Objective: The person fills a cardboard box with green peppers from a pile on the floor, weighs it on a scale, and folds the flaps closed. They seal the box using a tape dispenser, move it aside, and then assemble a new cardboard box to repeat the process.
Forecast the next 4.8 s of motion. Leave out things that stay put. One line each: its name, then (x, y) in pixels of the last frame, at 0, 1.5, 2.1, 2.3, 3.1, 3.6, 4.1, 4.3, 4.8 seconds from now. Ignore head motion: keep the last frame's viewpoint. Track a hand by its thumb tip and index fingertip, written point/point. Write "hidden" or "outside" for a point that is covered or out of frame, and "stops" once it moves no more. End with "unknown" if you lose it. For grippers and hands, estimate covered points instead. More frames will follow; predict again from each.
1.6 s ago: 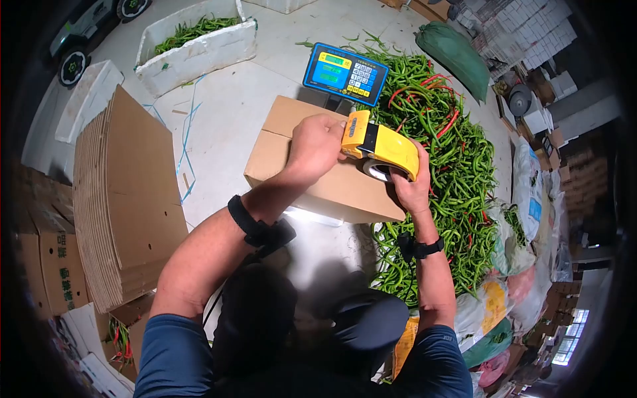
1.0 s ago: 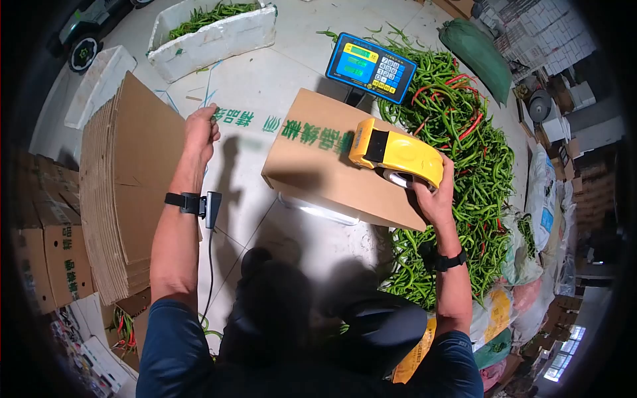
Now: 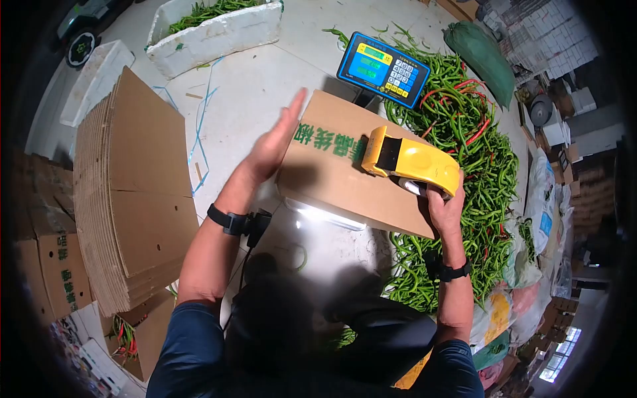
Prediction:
yellow tape dispenser: (412, 165) (472, 205) (435, 205) (434, 207) (418, 210) (376, 244) (340, 268) stops
brown cardboard box: (350, 167) (350, 167) (350, 167) (350, 167) (350, 167) (350, 167) (350, 167) (358, 161) (332, 156)
left hand: (290, 109)/(296, 95) (317, 174)/(320, 107) (447, 228)/(459, 186) (439, 221)/(458, 188) (440, 218)/(459, 195) (448, 207)/(461, 178) (310, 62)/(306, 55) (289, 86)/(307, 95) (236, 155)/(236, 162)
right hand: (430, 186)/(439, 172) (485, 219)/(499, 200) (429, 219)/(444, 199) (427, 224)/(438, 196) (401, 218)/(400, 205) (389, 258)/(386, 254) (423, 208)/(420, 201) (451, 178)/(443, 161) (410, 198)/(388, 213)

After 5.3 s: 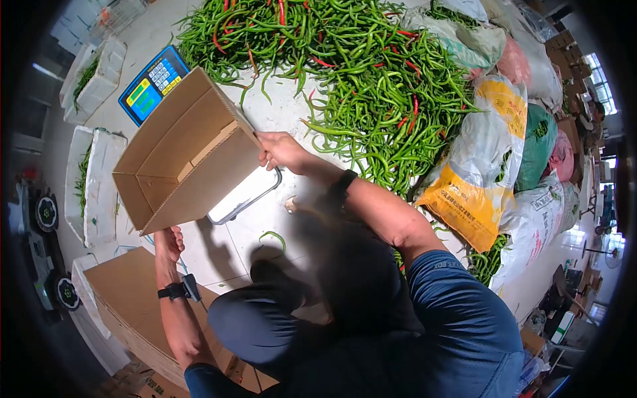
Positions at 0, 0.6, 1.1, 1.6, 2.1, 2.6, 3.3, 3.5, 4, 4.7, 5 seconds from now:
small bunch of green and orange-tipped peppers: hidden (322, 127) (300, 114) (315, 115) (324, 123) (329, 132) (344, 153) (355, 138) (297, 134) (275, 120) (268, 115)
curved red and green pepper: hidden hidden hidden hidden hidden hidden (324, 162) (349, 114) (221, 131) (153, 228) (149, 253)
left hand: (161, 217)/(174, 228) (226, 254)/(232, 259) (244, 246)/(247, 250) (252, 245)/(256, 248) (242, 237)/(247, 239) (243, 229)/(247, 232) (253, 217)/(259, 218) (261, 217)/(267, 210) (236, 197)/(247, 165) (166, 232)/(158, 216) (160, 256)/(150, 243)
right hand: (261, 135)/(253, 146) (337, 135)/(337, 132) (310, 120)/(311, 113) (321, 119)/(324, 109) (332, 131)/(333, 126) (337, 134)/(334, 110) (343, 160)/(343, 153) (333, 165)/(331, 166) (271, 207)/(258, 209) (223, 224)/(228, 219) (220, 234)/(232, 231)

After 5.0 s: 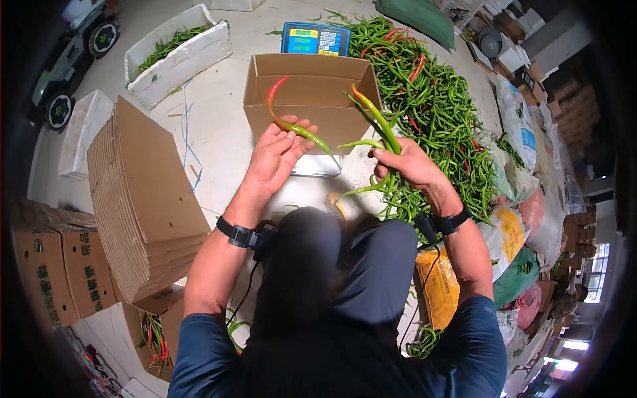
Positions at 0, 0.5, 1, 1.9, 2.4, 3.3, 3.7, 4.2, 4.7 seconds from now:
small bunch of green and orange-tipped peppers: (381, 127) (365, 108) (361, 87) (343, 82) (306, 109) stops
curved red and green pepper: (284, 123) (118, 250) (131, 342) hidden hidden hidden hidden hidden hidden
large bunch of green peppers: hidden hidden hidden hidden hidden (401, 183) (391, 183) (387, 183) (401, 189)
left hand: (292, 133)/(295, 119) (138, 269)/(131, 256) (136, 357)/(133, 353) (195, 275)/(190, 262) (238, 228)/(237, 211) (371, 163)/(370, 167) (366, 186)/(365, 188) (360, 192)/(358, 195) (361, 194)/(361, 196)
right hand: (374, 152)/(372, 158) (370, 133)/(383, 124) (333, 125)/(345, 122) (350, 85)/(335, 68) (409, 64)/(409, 45) (394, 196)/(394, 193) (388, 191)/(388, 191) (381, 191)/(385, 189) (407, 181)/(402, 181)

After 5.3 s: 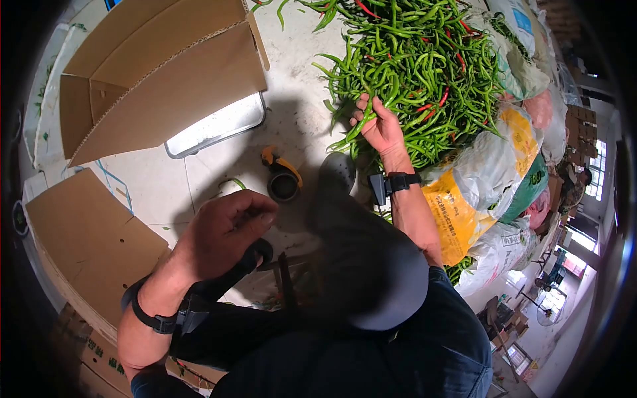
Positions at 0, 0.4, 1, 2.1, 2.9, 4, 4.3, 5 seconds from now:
large bunch of green peppers: (364, 119) (363, 128) (357, 137) (329, 125) (343, 77) (335, 53) (341, 62) (385, 101)
right hand: (377, 97)/(363, 95) (371, 98)/(358, 96) (359, 107)/(352, 101) (326, 137)/(327, 129) (353, 87)/(355, 85) (336, 63)/(343, 61) (345, 69)/(354, 68) (384, 108)/(382, 101)

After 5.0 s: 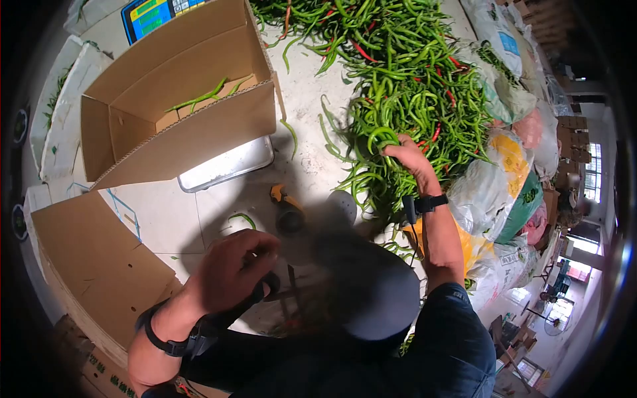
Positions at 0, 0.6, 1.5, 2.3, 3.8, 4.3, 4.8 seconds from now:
large bunch of green peppers: (383, 142) (464, 149) (493, 213) (511, 288) (199, 392) (218, 376) (255, 392)
left hand: (272, 257)/(275, 246) (330, 263)/(330, 253) (394, 240)/(407, 178) (380, 391)/(410, 349) (189, 390)/(189, 357) (191, 392)/(218, 349) (223, 389)/(263, 390)
right hand: (382, 150)/(380, 142) (478, 160)/(458, 149) (519, 258)/(473, 235) (523, 264)/(509, 225) outside/(226, 380) outside/(306, 396) outside/(409, 395)

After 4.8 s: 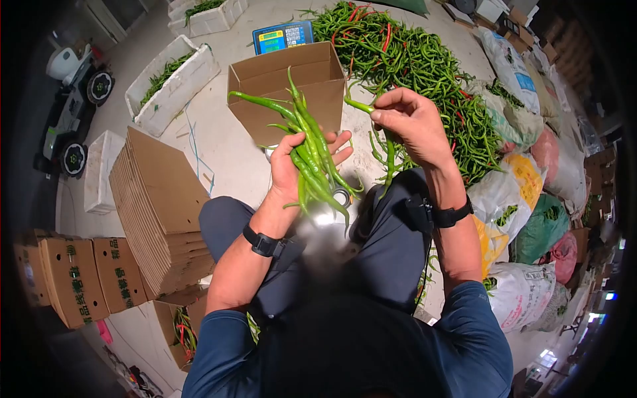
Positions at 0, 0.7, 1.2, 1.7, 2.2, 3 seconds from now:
large bunch of green peppers: (311, 151) (314, 157) (316, 162) (304, 162) (274, 127) (300, 71)
left hand: (301, 132)/(322, 128) (305, 139)/(344, 137) (307, 144)/(329, 141) (290, 144)/(312, 140) (250, 102)/(264, 97) (279, 81)/(282, 58)
right hand: (377, 113)/(377, 105) (340, 118)/(336, 102) (342, 125)/(341, 111) (344, 135)/(339, 129) (364, 151)/(361, 149) (361, 174)/(358, 164)

